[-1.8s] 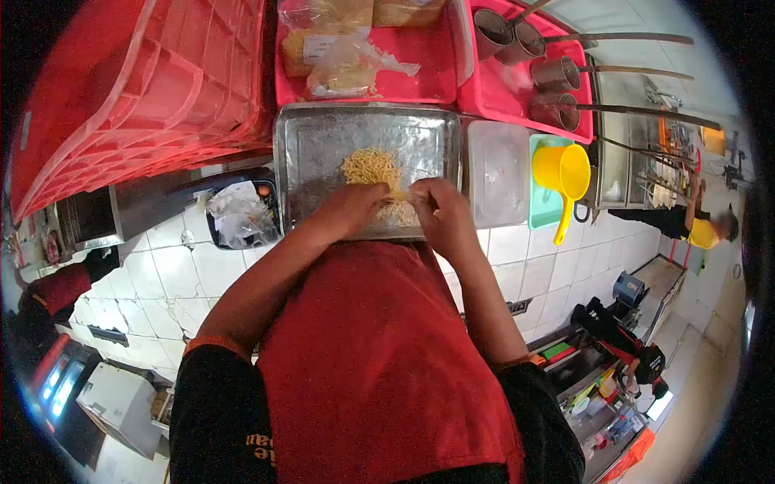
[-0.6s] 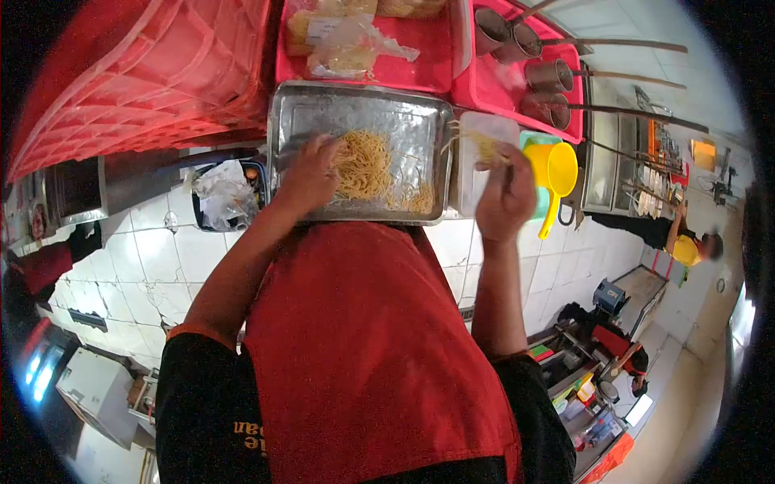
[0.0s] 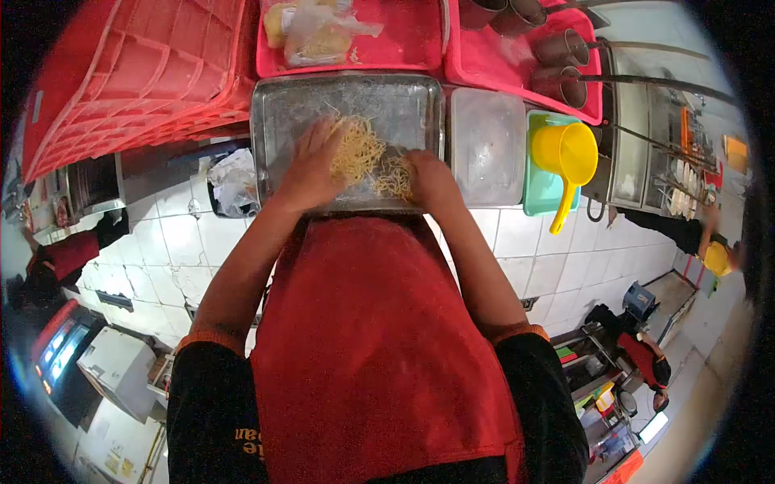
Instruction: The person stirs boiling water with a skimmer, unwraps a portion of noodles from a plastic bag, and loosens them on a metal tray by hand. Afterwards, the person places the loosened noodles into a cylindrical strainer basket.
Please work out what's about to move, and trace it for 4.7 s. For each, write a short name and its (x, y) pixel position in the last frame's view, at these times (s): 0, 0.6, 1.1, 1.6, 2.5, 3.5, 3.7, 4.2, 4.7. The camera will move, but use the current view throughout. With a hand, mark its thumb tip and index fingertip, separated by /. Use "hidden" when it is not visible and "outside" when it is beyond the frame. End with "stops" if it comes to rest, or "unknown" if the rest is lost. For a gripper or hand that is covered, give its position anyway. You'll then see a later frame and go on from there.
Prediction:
loose yellow noodle portion: (357, 152) (363, 173) (378, 174) (377, 181) (358, 176) (356, 176) (362, 172) (371, 169) (371, 169)
left hand: (338, 162)/(338, 123) (350, 179)/(346, 136) (357, 180)/(348, 143) (356, 179)/(359, 141) (332, 180)/(335, 134) (335, 179)/(354, 148) (336, 178)/(352, 141) (451, 170)/(447, 147) (457, 148)/(446, 143)
right hand: (416, 164)/(411, 156) (408, 177)/(410, 163) (403, 171)/(400, 148) (414, 192)/(415, 172) (366, 196)/(379, 154) (370, 158)/(372, 149) (458, 134)/(463, 131) (497, 166)/(517, 147) (468, 200)/(480, 163)

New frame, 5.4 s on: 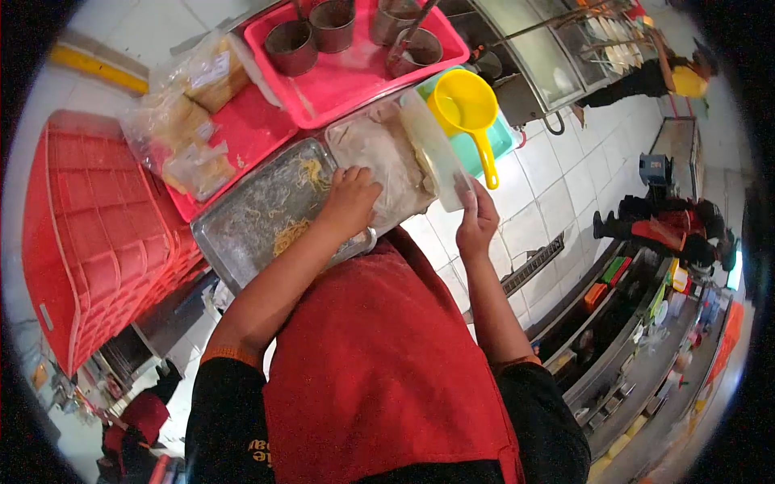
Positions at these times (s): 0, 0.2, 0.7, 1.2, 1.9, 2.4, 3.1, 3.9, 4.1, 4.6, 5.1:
loose yellow noodle portion: (292, 237) (292, 237) (292, 237) (292, 237) (289, 239) (298, 246) (440, 77) (444, 47) (444, 47) (587, 50) (605, 88)
translucent plastic container lid: (434, 148) (436, 141) (446, 138) (446, 138) (446, 138) (446, 138) (446, 138) (446, 138) (446, 138) hidden hidden
greyish-white cover cloth: (378, 157) (379, 156) (389, 109) (382, 124) (395, 157) stops
yellow wonton wrapper: hidden hidden (391, 175) (397, 180) (410, 39) hidden hidden hidden hidden hidden hidden
cylindrical strainer basket with long dark handle: (414, 53) (414, 53) (414, 53) (414, 53) (414, 53) (414, 53) (414, 53) (414, 53) (414, 53) (515, 27) (564, 78)
left hand: (375, 206)/(380, 183) (371, 195)/(375, 186) (353, 107)/(350, 97) (343, 117)/(343, 109) (329, 205)/(327, 187) (275, 233)/(268, 220) (257, 231)/(259, 222) (376, 65)/(357, 41) outside unknown
right hand: (469, 190)/(467, 173) (463, 187)/(468, 170) (398, 189)/(394, 168) (398, 176)/(399, 171) (419, 61)/(417, 50) (299, 251)/(282, 226) (429, 61)/(415, 55) (530, 96)/(529, 108) (550, 177)/(550, 189) (559, 292)/(556, 292) (602, 201)/(601, 204)

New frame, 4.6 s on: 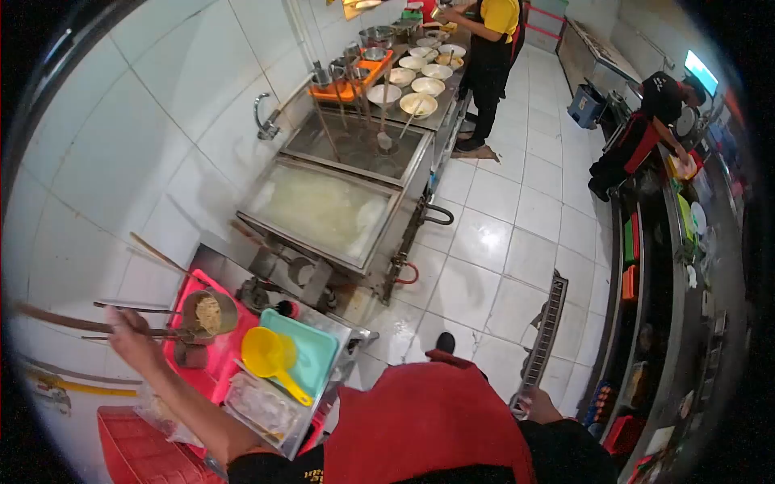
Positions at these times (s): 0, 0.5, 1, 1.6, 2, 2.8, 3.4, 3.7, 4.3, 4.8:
loose yellow noodle portion: (208, 315) (350, 213) (340, 169) (344, 164) (339, 180) (333, 195) (336, 197) (336, 196) (331, 200) (336, 187)
cylindrical strainer basket with long dark handle: (208, 315) (341, 231) (335, 201) (337, 197) (333, 212) (332, 221) stops
thin metal stirring utensil: (411, 120) (411, 120) (411, 120) (407, 122) (417, 119) (352, 218) (336, 204) (346, 218) (345, 215) (352, 202)
left hand: (111, 305)/(131, 322) (277, 183)/(292, 200) (254, 127)/(261, 140) (283, 138)/(299, 150) (299, 154)/(308, 167) (341, 183)/(344, 202) (331, 184)/(339, 207) (329, 189)/(335, 204) (329, 188)/(334, 208) (283, 168)/(299, 184)
right hand: (526, 387)/(524, 388) (520, 251)/(523, 254) (520, 237)/(523, 241) (400, 115)/(402, 122) (413, 111)/(411, 115) (355, 218)/(349, 215) (346, 208)/(342, 207) (358, 214)/(353, 214) (354, 206)/(350, 206) (370, 198)/(366, 198)

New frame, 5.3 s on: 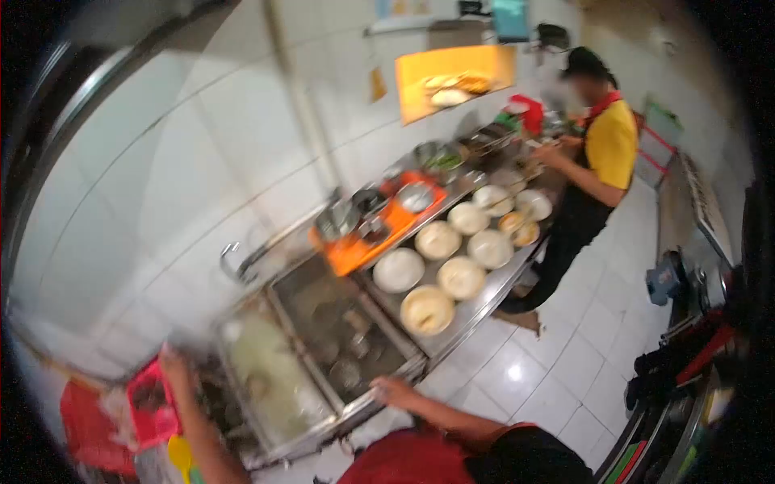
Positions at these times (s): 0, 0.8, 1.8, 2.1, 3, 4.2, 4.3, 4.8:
clear plastic bag of noodles: hidden hidden (119, 409) (119, 409) (122, 401) (130, 475) (125, 477) (127, 483)
left hand: (174, 346)/(168, 339) outside unknown
right hand: (374, 390)/(374, 383) outside/(211, 462) unknown

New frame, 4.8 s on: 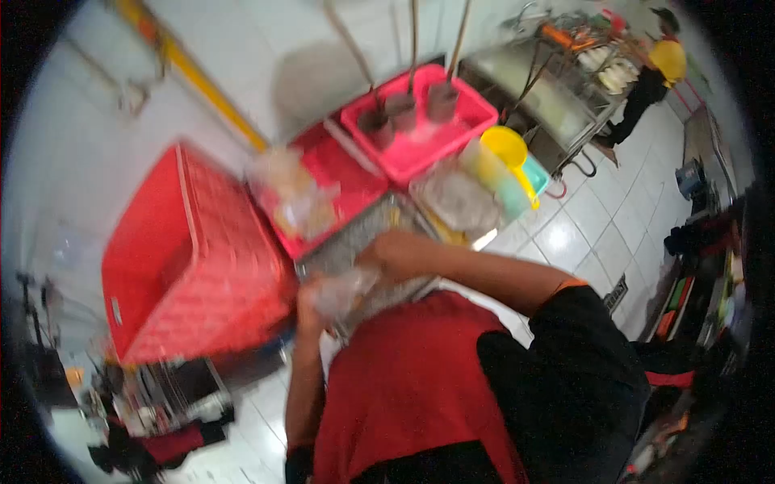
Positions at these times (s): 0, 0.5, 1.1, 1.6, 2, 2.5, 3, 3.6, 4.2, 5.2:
clear plastic bag of noodles: (345, 290) (375, 288) (367, 291) (370, 291) (372, 286) (370, 282) (377, 273) (386, 280) (376, 270) (306, 165)
compact yellow noodle bundle: hidden hidden (348, 275) (354, 272) (354, 280) (351, 271) (349, 261) (352, 239) (346, 236) (397, 236)
left hand: (340, 288)/(338, 283) (357, 307)/(338, 296) (353, 300)/(337, 288) (360, 303)/(353, 282) (357, 299)/(333, 281) (351, 303)/(323, 282) (355, 282)/(338, 264) (355, 269)/(354, 258) (359, 274)/(346, 257) (296, 167)/(282, 168)
right hand: (373, 288)/(367, 270) (391, 287)/(386, 275) (360, 277)/(350, 269) (361, 277)/(348, 267) (368, 285)/(351, 273) (362, 266)/(347, 258) (360, 269)/(343, 252) (356, 253)/(344, 228) (346, 250)/(341, 231) (388, 241)/(387, 239)

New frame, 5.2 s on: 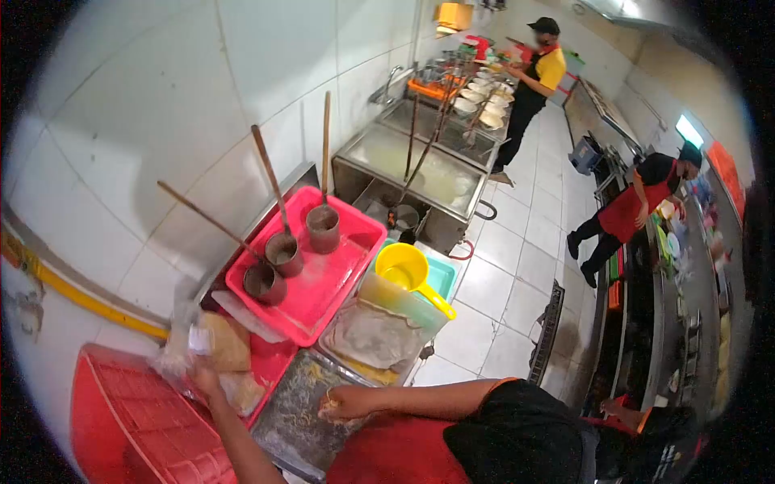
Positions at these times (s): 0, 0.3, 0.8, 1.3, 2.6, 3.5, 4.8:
compact yellow noodle bundle: (329, 408) (318, 410) (317, 420) (324, 418) (316, 423) (302, 438) (296, 440)
left hand: (205, 355)/(192, 355) (280, 398)/(266, 386) (325, 427)/(322, 418) (313, 411)/(310, 413) (307, 423)/(307, 414) (269, 433)/(285, 419) (309, 448)/(283, 432)
right hand: (324, 418)/(322, 411) (321, 422)/(315, 410) (310, 418)/(313, 409) (318, 418)/(316, 405) (322, 427)/(316, 413) (306, 438)/(281, 428) (310, 433)/(281, 426)

